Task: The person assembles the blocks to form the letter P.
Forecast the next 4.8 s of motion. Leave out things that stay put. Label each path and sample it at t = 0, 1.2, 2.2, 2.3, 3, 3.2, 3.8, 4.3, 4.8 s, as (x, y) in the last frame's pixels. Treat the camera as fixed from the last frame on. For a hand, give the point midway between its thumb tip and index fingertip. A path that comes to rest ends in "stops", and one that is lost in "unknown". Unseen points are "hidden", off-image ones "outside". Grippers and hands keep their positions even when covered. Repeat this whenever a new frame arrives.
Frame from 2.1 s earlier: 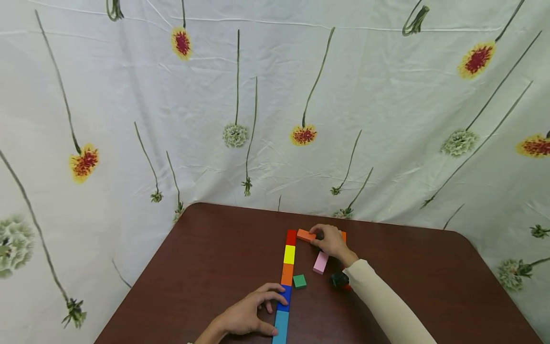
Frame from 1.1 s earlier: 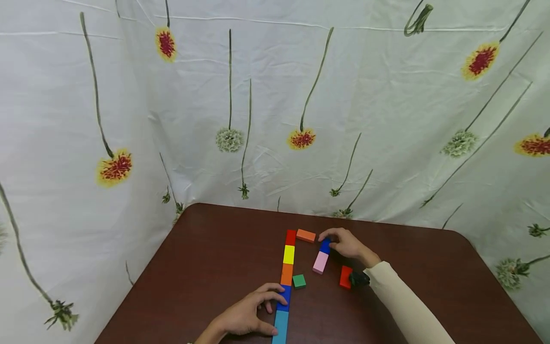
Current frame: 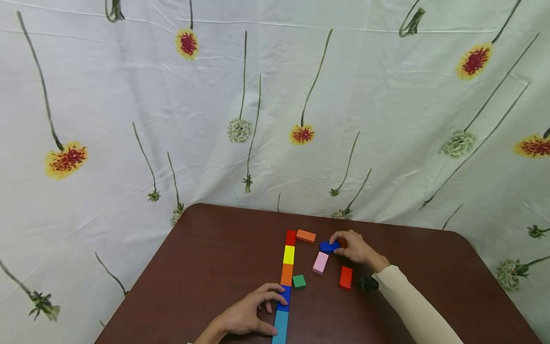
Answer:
dark blue rectangular block: (329, 247) (322, 242) (319, 239) (319, 238) (321, 241) stops
right hand: (321, 248) (307, 239) (300, 237) (300, 237) (307, 240) (307, 240) (308, 240) (304, 254) (305, 263)

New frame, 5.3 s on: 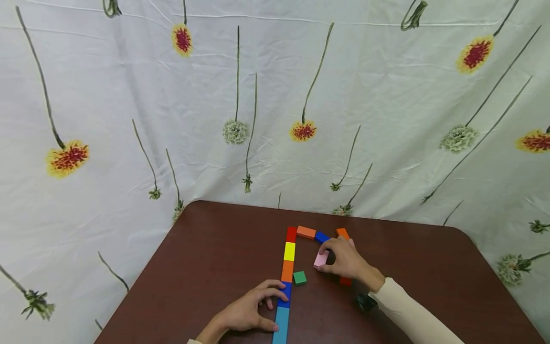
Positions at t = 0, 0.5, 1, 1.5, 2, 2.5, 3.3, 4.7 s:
pink rectangular block: (321, 259) (321, 259) (338, 259) stops
right hand: (307, 262) (308, 262) (324, 261) stops

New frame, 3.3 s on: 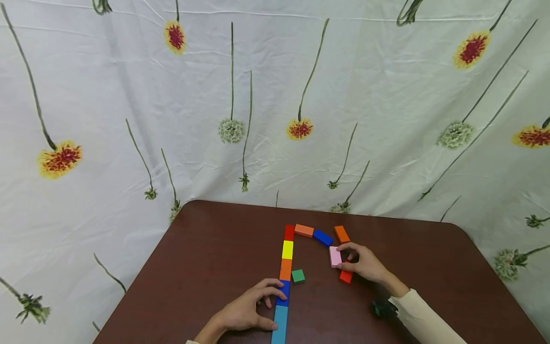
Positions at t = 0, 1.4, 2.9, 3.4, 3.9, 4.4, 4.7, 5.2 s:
right hand: (326, 257) (325, 257) (326, 256) (331, 242) (328, 239) (330, 240) stops

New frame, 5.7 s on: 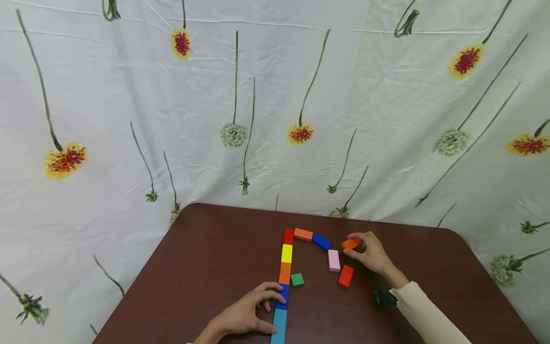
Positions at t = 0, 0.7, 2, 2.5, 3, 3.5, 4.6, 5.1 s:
orange rectangular block: (351, 244) (331, 266) (324, 284) (323, 284) (324, 282) (327, 278) stops
right hand: (335, 244) (314, 268) (313, 280) (314, 286) (314, 283) (316, 278) stops

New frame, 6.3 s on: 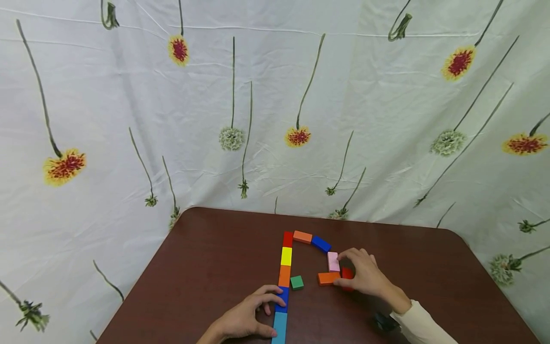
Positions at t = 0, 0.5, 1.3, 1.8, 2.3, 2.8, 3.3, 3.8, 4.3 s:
red rectangular block: (347, 273) (347, 278) (336, 286) (324, 305) (323, 309) (322, 306) (317, 278) (308, 272) (313, 277)
right hand: (324, 272) (331, 277) (320, 286) (309, 308) (306, 313) (306, 307) (303, 279) (295, 273) (300, 277)

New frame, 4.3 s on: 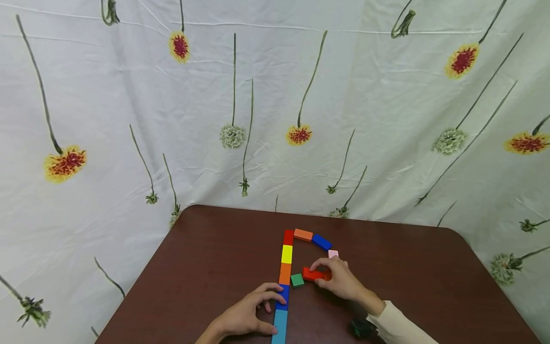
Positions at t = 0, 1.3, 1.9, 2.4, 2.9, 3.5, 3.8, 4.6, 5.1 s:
right hand: (301, 276) (289, 278) (287, 277) (296, 278) (296, 278) (304, 274) (316, 277) stops

